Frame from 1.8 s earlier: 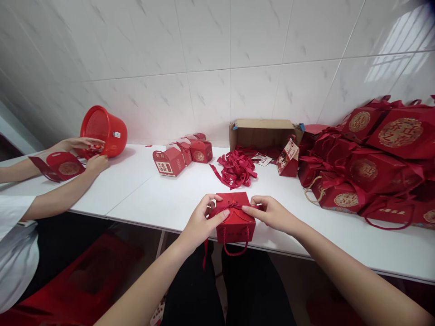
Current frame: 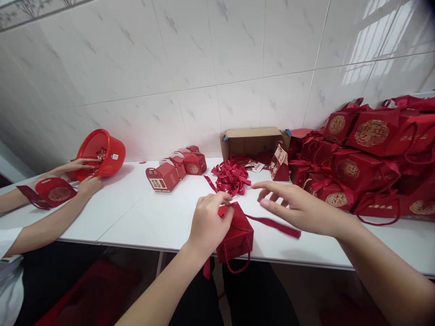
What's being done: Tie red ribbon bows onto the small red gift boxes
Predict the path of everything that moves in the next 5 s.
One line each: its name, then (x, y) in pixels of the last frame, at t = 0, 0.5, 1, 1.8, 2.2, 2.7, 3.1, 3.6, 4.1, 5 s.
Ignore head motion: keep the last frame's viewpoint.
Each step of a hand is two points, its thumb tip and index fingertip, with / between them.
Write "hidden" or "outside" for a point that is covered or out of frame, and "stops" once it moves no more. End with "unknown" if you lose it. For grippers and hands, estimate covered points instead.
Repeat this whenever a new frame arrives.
red satin ribbon: (262, 220) (236, 210) (231, 206) (230, 215) (228, 218) (221, 210) (227, 204) (229, 212) stops
left hand: (228, 207)/(232, 202) (222, 201)/(220, 188) (220, 200)/(219, 188) (220, 218)/(214, 230) (218, 215)/(211, 227) (222, 196)/(217, 211) (230, 197)/(231, 189) (227, 215)/(223, 218) (227, 217)/(224, 219) (230, 215)/(226, 215)
right hand: (260, 203)/(250, 196) (243, 208)/(238, 202) (234, 209)/(232, 202) (234, 212)/(228, 214) (236, 214)/(236, 220) (230, 216)/(226, 220) (229, 210)/(233, 225) (233, 209)/(236, 206) (233, 219)/(232, 216) (236, 209)/(232, 219)

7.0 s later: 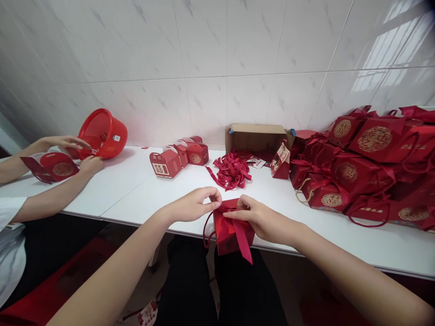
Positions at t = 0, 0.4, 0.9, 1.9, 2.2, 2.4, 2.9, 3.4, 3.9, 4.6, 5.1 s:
red gift box with cord handles: (233, 228) (231, 233) (232, 235) (230, 232) (228, 232) (227, 232) (231, 230) (267, 220) outside outside outside
red satin ribbon: (232, 219) (233, 224) (236, 218) (235, 211) (234, 210) (234, 209) (237, 211) (263, 201) outside outside outside
left hand: (223, 204)/(220, 208) (229, 206)/(223, 217) (232, 210)/(218, 213) (234, 209)/(222, 207) (234, 208)/(224, 206) (234, 206)/(226, 207) (235, 209)/(227, 209) (224, 204)/(218, 193) (221, 212)/(218, 207) stops
right hand: (241, 222)/(222, 218) (241, 226)/(226, 233) (241, 229)/(225, 234) (245, 201)/(252, 196) (245, 200)/(252, 196) (246, 202)/(253, 196) (252, 203)/(260, 203) (269, 233)/(271, 191) outside (397, 96)/outside (260, 169)/(258, 162)

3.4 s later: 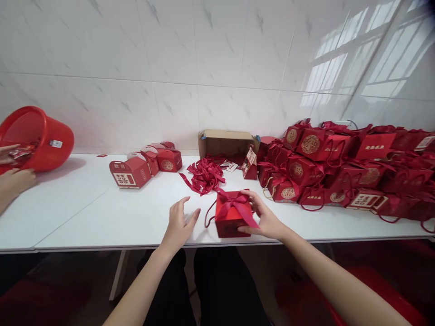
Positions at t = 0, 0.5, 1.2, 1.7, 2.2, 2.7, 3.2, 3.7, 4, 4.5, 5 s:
red gift box with cord handles: (233, 216) (395, 88) (339, 110) (323, 114) stops
red satin ribbon: (233, 202) (429, 54) (351, 92) (333, 94) stops
red satin ribbon: hidden hidden hidden hidden hidden (217, 195) (201, 230) (206, 222) (210, 220) (208, 215) (244, 220)
left hand: (198, 210)/(192, 200) (196, 219)/(193, 215) (194, 220)/(194, 213) (194, 221)/(195, 214) (194, 222)/(195, 215) (195, 227)/(194, 216) (200, 232)/(204, 227) (200, 233)/(198, 232) (199, 229)/(196, 233) (172, 238)/(167, 258) (131, 189)/(104, 185)
right hand: (240, 231)/(240, 193) (371, 102)/outside (318, 116)/(342, 89) (231, 174)/(229, 167) (220, 191)/(219, 190) (216, 197)/(215, 195) (201, 245)/(197, 238) (215, 220)/(214, 220) (224, 211)/(225, 210) (236, 196)/(237, 196) (284, 200)/(287, 197)

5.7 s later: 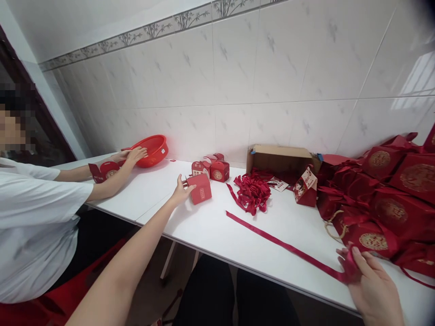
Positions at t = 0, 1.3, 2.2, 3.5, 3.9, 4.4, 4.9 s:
small red gable box with cream label: (199, 188) (235, 238) (236, 241) (237, 243) (237, 235) (239, 239) (240, 239)
red satin ribbon: (296, 251) (251, 232) (251, 239) (256, 219) (254, 200) (237, 206) (235, 208)
left hand: (195, 185)/(180, 175) (237, 225)/(247, 216) (240, 229)/(248, 217) (231, 194)/(227, 182) (239, 210)/(225, 200) (238, 213)/(226, 206) (237, 214)/(226, 208)
right hand: (350, 250)/(355, 253) (245, 226)/(246, 239) (242, 223)/(243, 234) (266, 201)/(264, 205) (262, 192)/(260, 198) (241, 206)/(240, 215) (240, 211)/(240, 220)

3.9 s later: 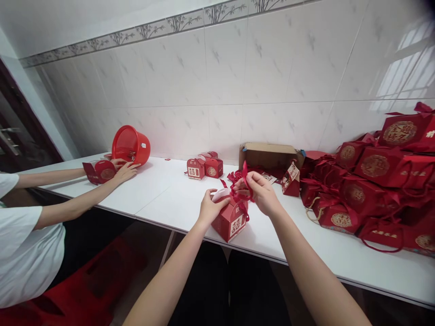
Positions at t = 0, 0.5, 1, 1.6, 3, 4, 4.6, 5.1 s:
small red gable box with cream label: (228, 219) (231, 222) (231, 222) (231, 223) (231, 224) (235, 223) stops
red satin ribbon: (241, 186) (229, 195) (227, 197) (226, 199) (226, 200) (220, 203) (236, 201) (222, 206)
left hand: (230, 198)/(218, 191) (229, 201)/(219, 196) (229, 202)/(219, 198) (229, 202)/(219, 197) (228, 202)/(219, 198) (211, 213)/(207, 216) (225, 192)/(222, 199) (223, 199)/(220, 212)
right hand: (247, 178)/(246, 184) (232, 194)/(231, 202) (231, 199)/(231, 206) (231, 199)/(234, 206) (229, 198)/(232, 205) (245, 189)/(242, 192) (246, 197)/(248, 200) (250, 196)/(253, 213)

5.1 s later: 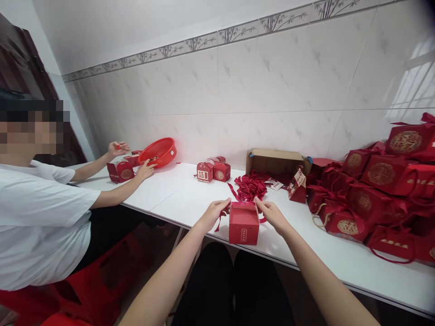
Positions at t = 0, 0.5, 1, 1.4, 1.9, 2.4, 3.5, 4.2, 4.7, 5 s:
red satin ribbon: (230, 206) (244, 203) (246, 211) (247, 202) (247, 201) (248, 201) (230, 182) (233, 176) stops
left hand: (231, 199)/(228, 211) (232, 203)/(227, 213) (230, 207)/(222, 217) (229, 222)/(231, 231) (222, 208)/(222, 203) (221, 200)/(227, 202) (230, 166)/(230, 167) (233, 154)/(232, 160) stops
right hand: (256, 197)/(259, 213) (258, 202)/(266, 214) (259, 209)/(267, 219) (265, 216)/(265, 231) (282, 206)/(280, 207) (272, 206)/(271, 207) (274, 169)/(276, 166) (279, 153)/(278, 155) (275, 155)/(274, 157) (275, 154)/(275, 156)

